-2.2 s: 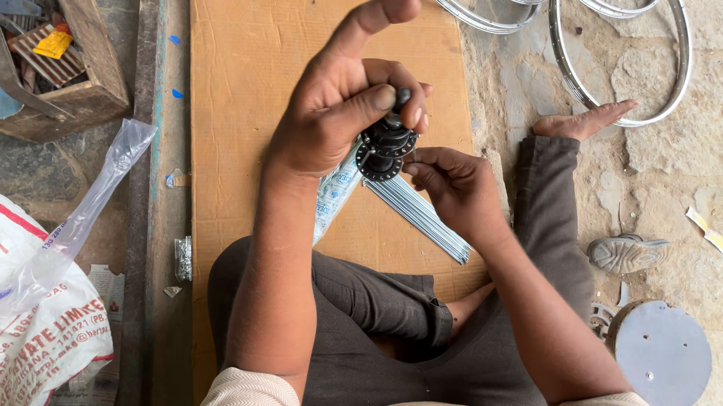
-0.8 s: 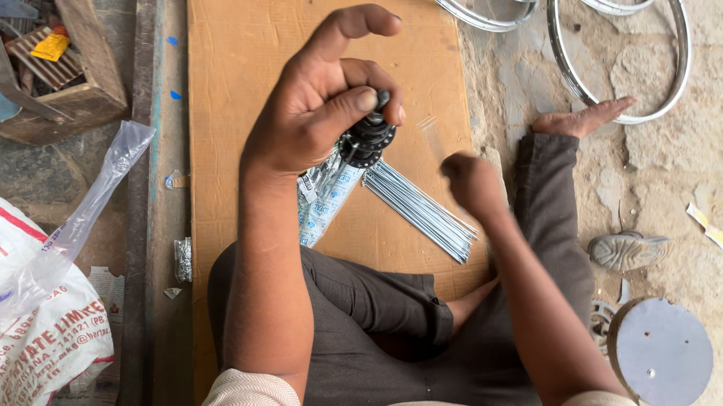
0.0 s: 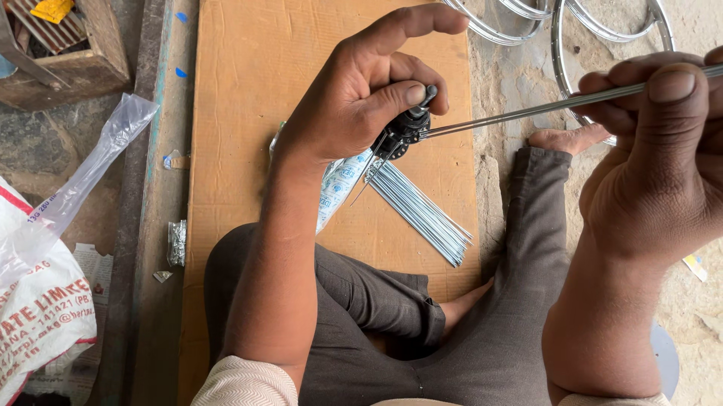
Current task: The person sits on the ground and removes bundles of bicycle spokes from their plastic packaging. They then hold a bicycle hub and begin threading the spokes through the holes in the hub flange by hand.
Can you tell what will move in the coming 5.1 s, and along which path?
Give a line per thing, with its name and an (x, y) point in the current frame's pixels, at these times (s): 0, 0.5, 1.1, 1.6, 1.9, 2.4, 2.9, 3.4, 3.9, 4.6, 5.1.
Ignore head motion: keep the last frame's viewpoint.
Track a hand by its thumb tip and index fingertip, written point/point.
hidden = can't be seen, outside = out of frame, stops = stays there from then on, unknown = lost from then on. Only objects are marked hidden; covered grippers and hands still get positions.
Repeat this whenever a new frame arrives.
black bicycle hub: (403, 127) (405, 120) (411, 122) (413, 122) (415, 125) (422, 131) (439, 146) (441, 147) (445, 151) (434, 142) (434, 146)
small bunch of steel spokes: (604, 96) (605, 128) (620, 107) (615, 87) (617, 75) (618, 68) (614, 73) (618, 89) (529, 73) (622, 112) (608, 116)
left hand: (422, 89)/(446, 27) (425, 79)/(439, 8) (428, 83)/(445, 19) (429, 81)/(448, 23) (435, 87)/(453, 27) (444, 94)/(465, 34) (468, 114)/(498, 46) (467, 115)/(498, 42) (472, 117)/(497, 28) (455, 108)/(477, 12) (450, 116)/(479, 17)
right hand: (635, 106)/(615, 110) (641, 105)/(628, 112) (645, 90)/(625, 95) (635, 96)/(616, 85) (633, 82)/(619, 65) (644, 72)/(632, 57) (623, 80)/(664, 49) (621, 73)/(653, 72) (497, 105)/(515, 71) (627, 103)/(639, 115) (607, 108)/(623, 124)

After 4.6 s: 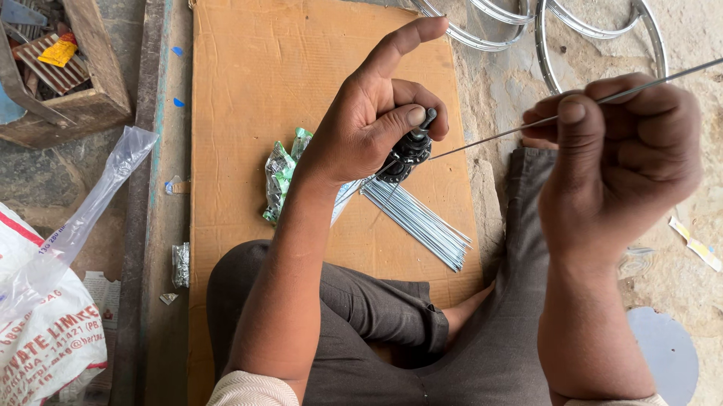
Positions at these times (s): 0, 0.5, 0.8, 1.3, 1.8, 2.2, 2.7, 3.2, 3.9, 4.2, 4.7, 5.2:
black bicycle hub: (407, 152) (407, 156) (409, 160) (399, 157) (396, 148) (395, 143) (400, 141) (403, 146) (405, 146) (406, 146) (406, 144) (412, 151)
small bunch of steel spokes: (576, 111) (564, 115) (553, 113) hidden hidden hidden hidden hidden hidden hidden hidden hidden
small bunch of steel spokes: hidden hidden hidden hidden (455, 210) (554, 121) (578, 134) (571, 130) (496, 120) (558, 122) (585, 161) (580, 146)
left hand: (424, 118)/(433, 27) (419, 126)/(436, 30) (422, 128)/(437, 32) (415, 120)/(432, 25) (414, 110)/(413, 21) (411, 107)/(415, 13) (416, 105)/(420, 12) (415, 112)/(426, 15) (419, 110)/(428, 24) (419, 112)/(429, 22) (421, 110)/(430, 16) (430, 118)/(439, 22)
right hand: (579, 103)/(594, 113) (560, 108)/(580, 122) (523, 114)/(535, 106) (417, 200)/(421, 191) (442, 194)/(443, 193) (548, 131)/(536, 116) (610, 118)/(616, 124) (582, 120)/(601, 123) (488, 140)/(496, 136) (557, 110)/(565, 109) (607, 139)/(618, 141) (587, 123)/(599, 133)

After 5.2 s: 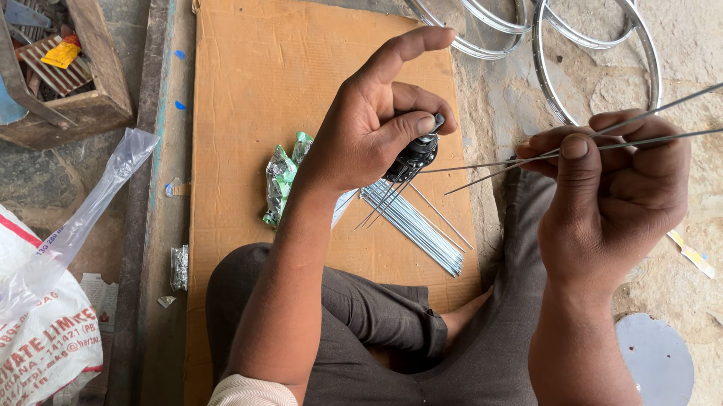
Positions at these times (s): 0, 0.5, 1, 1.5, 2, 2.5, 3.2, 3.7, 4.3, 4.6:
black bicycle hub: (413, 155) (418, 151) (404, 146) (387, 153) (357, 145) (337, 143) (375, 123) (347, 109) (351, 129) (358, 130)
red and yellow snack packet: hidden hidden hidden hidden hidden outside (649, 138) (534, 198) (410, 262) (410, 262)
small bunch of steel spokes: (576, 150) (544, 119) (443, 200) (418, 238) (418, 238) (418, 238) (418, 238) (418, 238) (421, 231) (411, 219)
left hand: (431, 123)/(441, 32) (427, 122)/(441, 47) (404, 114)/(407, 45) (379, 119)/(379, 54) (339, 108)/(340, 47) (315, 109)/(319, 56) (364, 85)/(358, 21) (328, 74)/(313, 77) (356, 78)/(353, 78) (369, 86)/(355, 24)
right hand: (582, 129)/(593, 139) (520, 134)/(534, 105) (437, 206)/(436, 200) (428, 211)/(429, 207) outside outside (697, 142)/outside outside (415, 211)/(420, 209) (409, 214)/(410, 213)

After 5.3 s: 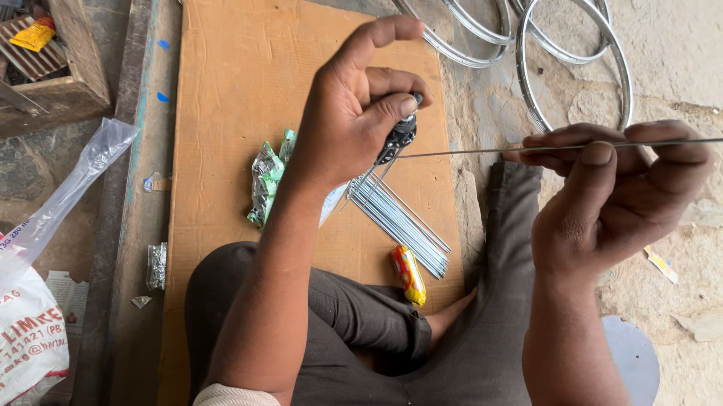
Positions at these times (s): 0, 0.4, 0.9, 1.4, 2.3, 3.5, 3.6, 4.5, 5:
black bicycle hub: (398, 132) (401, 133) (388, 135) (391, 136) (415, 142) (417, 148) (417, 146) (416, 140) (420, 144)
small bunch of steel spokes: (571, 148) (522, 120) hidden hidden hidden hidden hidden hidden hidden
small bunch of steel spokes: hidden hidden (408, 218) (474, 159) (577, 141) (516, 137) (446, 140) hidden hidden
small bunch of steel spokes: hidden hidden hidden hidden hidden hidden hidden (518, 153) (619, 136)
left hand: (416, 98)/(415, 28) (420, 107)/(422, 34) (404, 95)/(389, 14) (408, 96)/(393, 24) (432, 110)/(426, 32) (438, 116)/(438, 40) (437, 115)/(435, 42) (436, 105)/(419, 27) (441, 107)/(422, 31)
right hand: (611, 145)/(637, 144) (543, 111)/(549, 113) (396, 213)/(401, 206) (475, 164)/(475, 147) (582, 136)/(596, 137) (510, 137)/(512, 130) (450, 161)/(451, 149) (516, 158)/(521, 145) (623, 132)/(643, 133)

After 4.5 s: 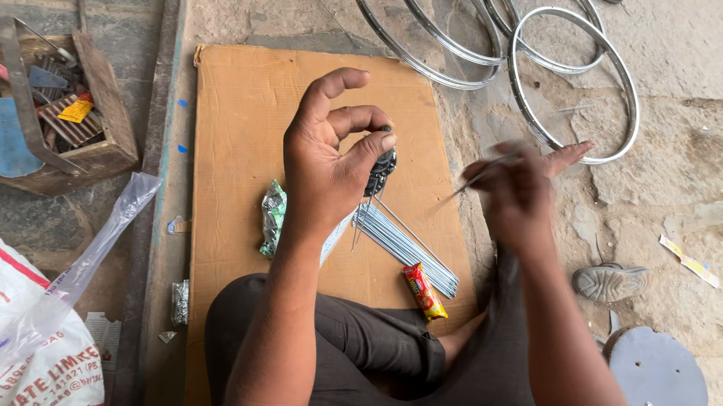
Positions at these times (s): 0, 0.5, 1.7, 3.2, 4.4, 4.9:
black bicycle hub: (381, 169) (385, 172) (391, 172) (386, 174) (389, 181) (378, 173)
small bunch of steel spokes: (491, 169) (549, 144) (493, 178) (403, 177) hidden hidden
single steel spoke: hidden hidden hidden hidden (415, 251) (512, 187)
left hand: (394, 138)/(367, 80) (398, 139)/(370, 83) (405, 140)/(378, 83) (402, 143)/(373, 93) (400, 146)/(375, 101) (392, 140)/(362, 89)
right hand: (491, 174)/(493, 162) (550, 140)/(570, 139) (484, 177)/(473, 177) (407, 197)/(405, 191) (407, 242)/(408, 240) (516, 189)/(525, 182)

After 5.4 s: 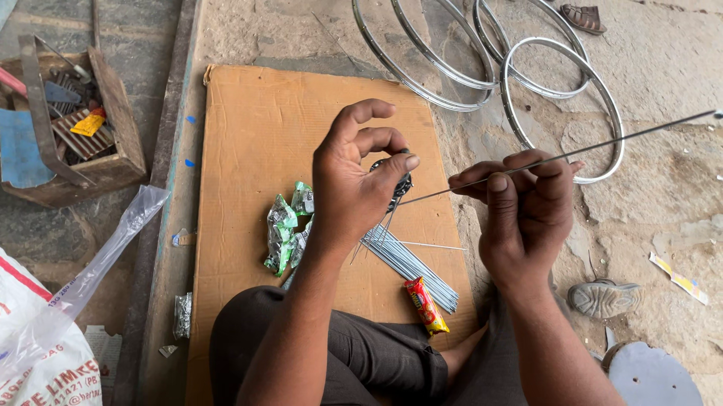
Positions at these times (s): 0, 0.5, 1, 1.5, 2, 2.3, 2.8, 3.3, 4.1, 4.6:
black bicycle hub: (394, 183) (392, 178) (405, 193) (403, 197) (398, 195) (397, 179) (408, 162) (447, 204) (415, 222) (352, 277)
single steel spoke: (542, 162) (431, 181) hidden hidden hidden hidden hidden hidden hidden hidden
left hand: (414, 158)/(390, 109) (420, 162)/(395, 112) (421, 165)/(395, 116) (423, 164)/(390, 115) (416, 157)/(383, 105) (381, 129)/(352, 99) (415, 196)/(419, 192) (303, 210)/(366, 152) (421, 23)/(420, 75) (271, 137)/(299, 156)
right hand: (498, 176)/(510, 171) (407, 226)/(416, 177) (376, 233)/(400, 181) (378, 232)/(405, 186) (397, 235)/(406, 212) (451, 255)/(448, 253) (477, 241)/(471, 238) (516, 297)/(505, 285) (440, 315)/(438, 311) (425, 374)/(414, 374)

